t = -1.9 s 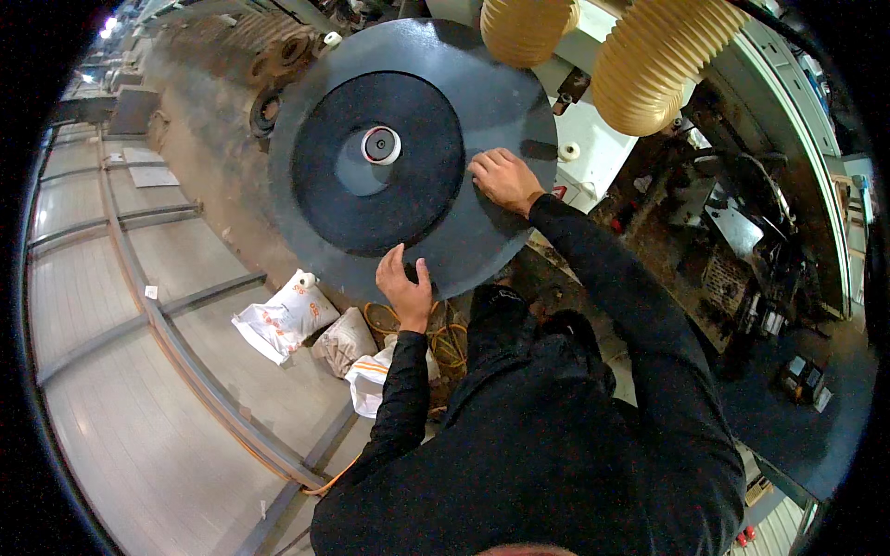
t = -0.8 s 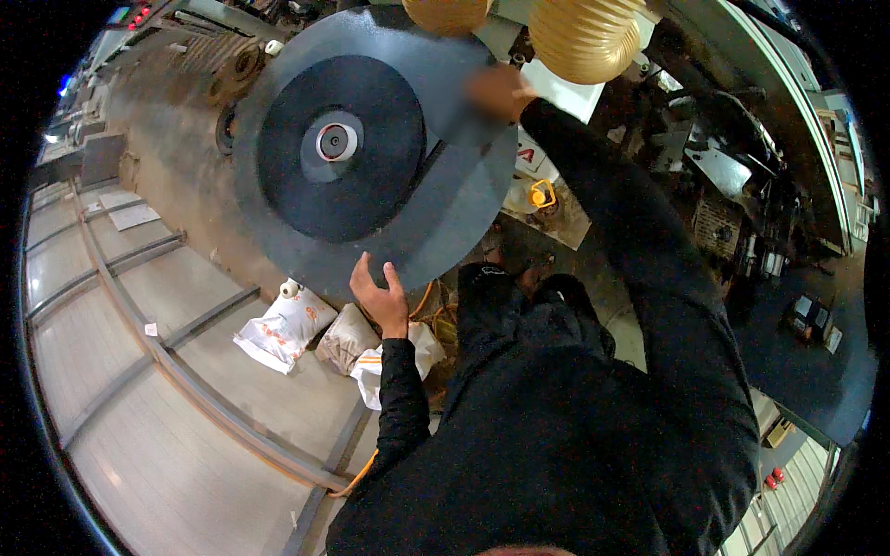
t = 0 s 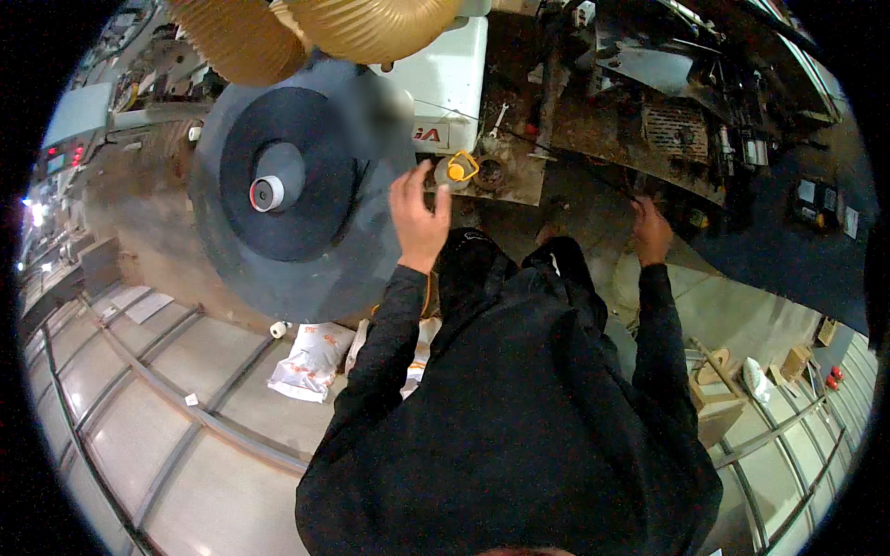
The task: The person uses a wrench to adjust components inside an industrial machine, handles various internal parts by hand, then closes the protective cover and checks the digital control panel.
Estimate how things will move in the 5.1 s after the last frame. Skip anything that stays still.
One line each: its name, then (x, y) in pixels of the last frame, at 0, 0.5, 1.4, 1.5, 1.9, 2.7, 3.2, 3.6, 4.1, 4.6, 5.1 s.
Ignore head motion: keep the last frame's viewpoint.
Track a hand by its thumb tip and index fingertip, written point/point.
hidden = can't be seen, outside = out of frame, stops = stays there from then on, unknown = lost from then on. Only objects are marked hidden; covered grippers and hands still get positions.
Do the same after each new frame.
black edge banding strip: (556, 153) (663, 188) (692, 145) (692, 144) (690, 141) (548, 26) (578, 20) (639, 76) (659, 54) (653, 47) (647, 48)
left hand: (444, 187)/(427, 166) (667, 217)/(675, 200) (690, 153)/(679, 154) (691, 153)/(679, 154) (690, 149)/(675, 153) (610, 55)/(621, 44) (621, 48)/(622, 41) (627, 46)/(623, 35) (646, 55)/(643, 49) (634, 41)/(627, 35) (602, 32)/(602, 27)
right hand: (639, 213)/(641, 203) (696, 229)/(698, 225) (700, 137)/(699, 136) (702, 137)/(701, 138) (705, 137)/(699, 133) (674, 78)/(687, 68) (686, 123)/(689, 113) (646, 101)/(634, 87) (675, 58)/(675, 54) (671, 55)/(675, 60) (689, 59)/(689, 62)

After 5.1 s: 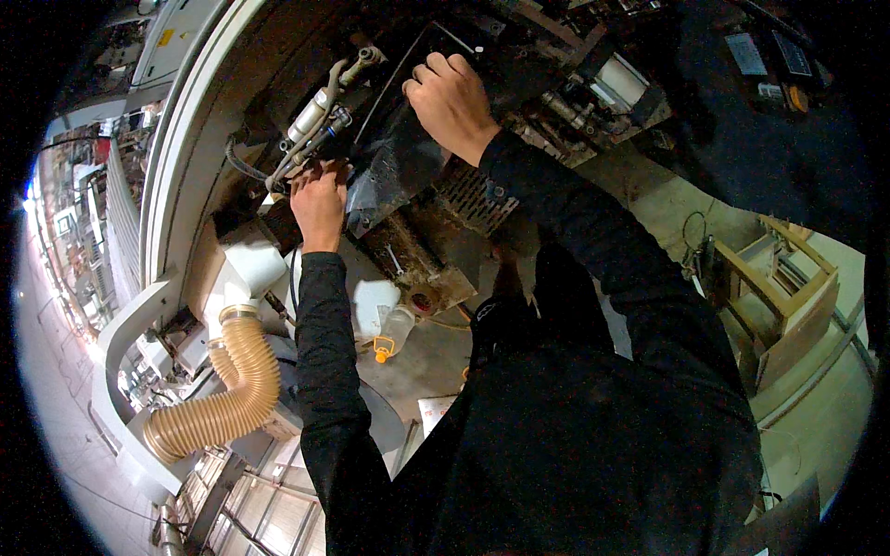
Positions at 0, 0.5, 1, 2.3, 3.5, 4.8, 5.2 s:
black edge banding strip: (375, 143) (385, 131) (377, 143) (374, 167) (393, 166) (399, 261) (386, 244)
left hand: (340, 177)/(335, 171) (370, 165)/(360, 159) (368, 168)/(359, 165) (371, 173)/(358, 170) (363, 178)/(356, 179) (382, 236)/(370, 230) (371, 195)/(357, 191)
right hand: (414, 90)/(419, 92) (418, 73)/(419, 73) (367, 166)/(403, 110) (369, 145)/(404, 110) (368, 148)/(407, 96) (395, 172)/(420, 119) (385, 161)/(413, 105)

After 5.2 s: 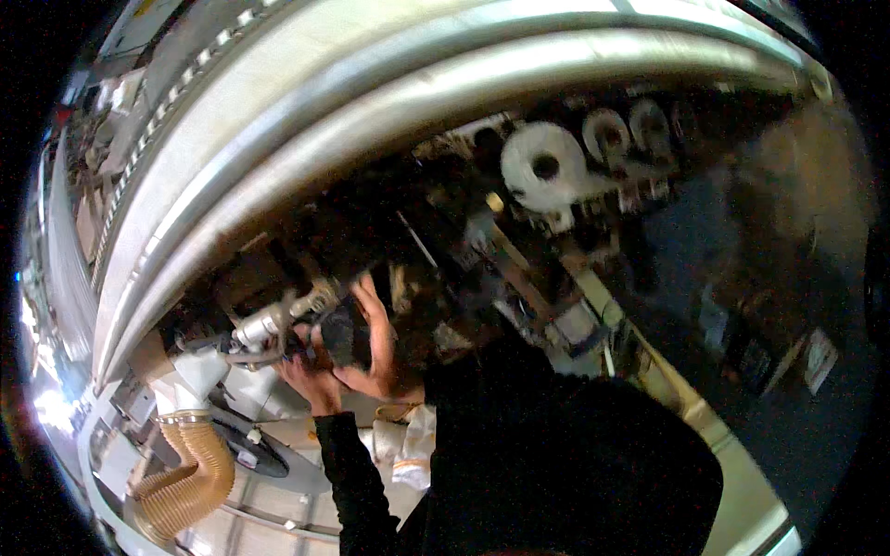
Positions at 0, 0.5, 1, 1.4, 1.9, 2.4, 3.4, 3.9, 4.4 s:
black edge banding strip: (317, 328) (310, 375) stops
silver open-ended wrench: hidden hidden (330, 364) (330, 364) (330, 364) (307, 350) (346, 314) (349, 375) (364, 393)
left hand: (312, 336)/(298, 328) (326, 393)/(318, 388) (385, 444)/(378, 437) (419, 429)/(411, 423) (412, 417)/(404, 411) (314, 357)/(312, 356) (340, 325)/(337, 329) (338, 385)/(339, 378) (353, 407)/(357, 399)
right hand: (335, 366)/(361, 288) (411, 416)/(405, 404) (547, 309)/(547, 302) (525, 253)/(527, 243) (566, 284)/(562, 278) (547, 351)/(549, 344) (524, 393)/(529, 381) (458, 249)/(444, 239) (450, 226)/(474, 213)

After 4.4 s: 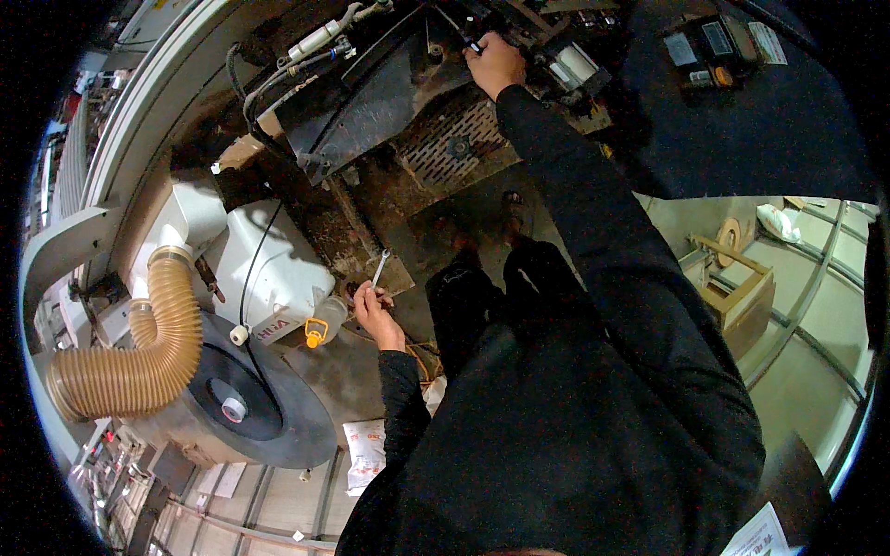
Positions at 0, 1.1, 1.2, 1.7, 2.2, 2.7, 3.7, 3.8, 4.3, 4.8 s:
silver open-ended wrench: (378, 271) (375, 99) (380, 94) (374, 101) stops
left hand: (365, 290)/(369, 283) (367, 108)/(353, 103) (391, 105)/(380, 102) (464, 71)/(457, 74) (475, 55)/(465, 63) (470, 50)/(454, 72) (473, 48)/(474, 60) stops
right hand: (463, 52)/(480, 45) (467, 57)/(488, 40) (464, 56)/(485, 36) (490, 35)/(479, 35) (493, 34)/(475, 35) (504, 30)/(479, 33) (500, 32)/(476, 35) stops

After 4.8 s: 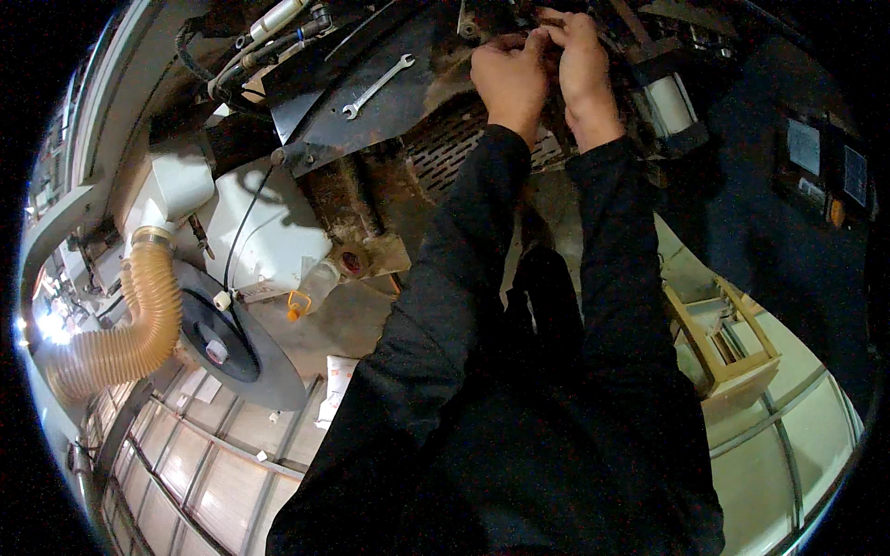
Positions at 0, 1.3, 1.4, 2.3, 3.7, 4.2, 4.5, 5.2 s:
black edge banding strip: (313, 103) (313, 103) (335, 72) (362, 43) (341, 85) (341, 85) (341, 85) (366, 56)
left hand: (538, 34)/(533, 47) (325, 106)/(294, 103) (335, 90)/(302, 94) (346, 86)/(335, 88) (513, 36)/(523, 48) (528, 35)/(515, 43) (506, 49)/(479, 67) (349, 82)/(340, 81)
right hand: (575, 15)/(545, 10) (527, 34)/(541, 43) (528, 33)/(542, 43) (526, 42)/(541, 51) (645, 216)/(640, 216) (672, 195)/(670, 195) (662, 202)/(660, 198) (513, 40)/(537, 38)

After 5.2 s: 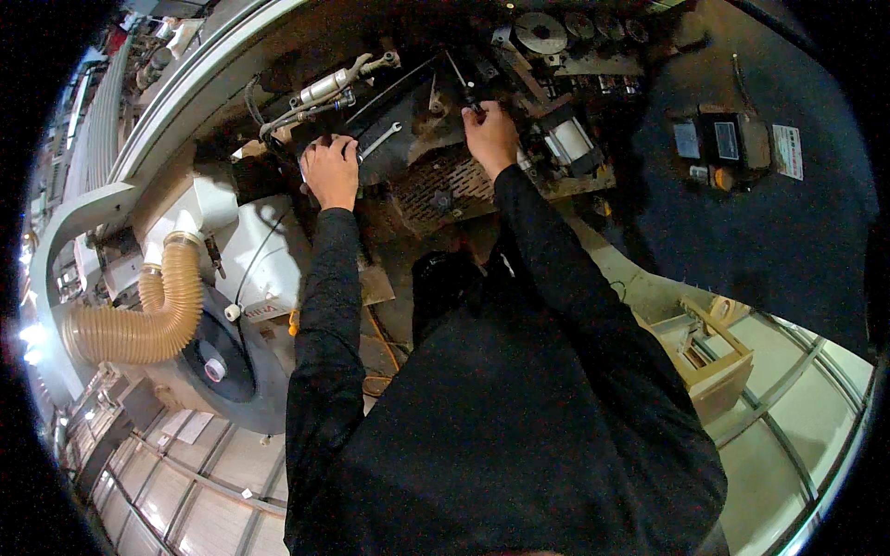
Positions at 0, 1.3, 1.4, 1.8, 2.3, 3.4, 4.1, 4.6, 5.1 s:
black edge banding strip: (364, 124) (375, 119) (376, 115) (378, 107) (372, 118) stops
silver open-ended wrench: (378, 140) (378, 140) (378, 140) (378, 140) (378, 140) (379, 150) (387, 150) (517, 23) (510, 36)
left hand: (353, 142)/(345, 141) (347, 146)/(340, 145) (348, 143)/(341, 144) (354, 144)/(349, 144) (358, 153)/(349, 155) (368, 169)/(358, 166) (377, 162)/(366, 163) (513, 17)/(499, 18) outside
right hand: (465, 111)/(482, 106) (471, 198)/(476, 191) (472, 202)/(477, 195) (486, 209)/(482, 202) (546, 145)/(545, 139) (521, 35)/(540, 43) (516, 42)/(522, 40) (513, 40)/(516, 24) (506, 49)/(516, 55)

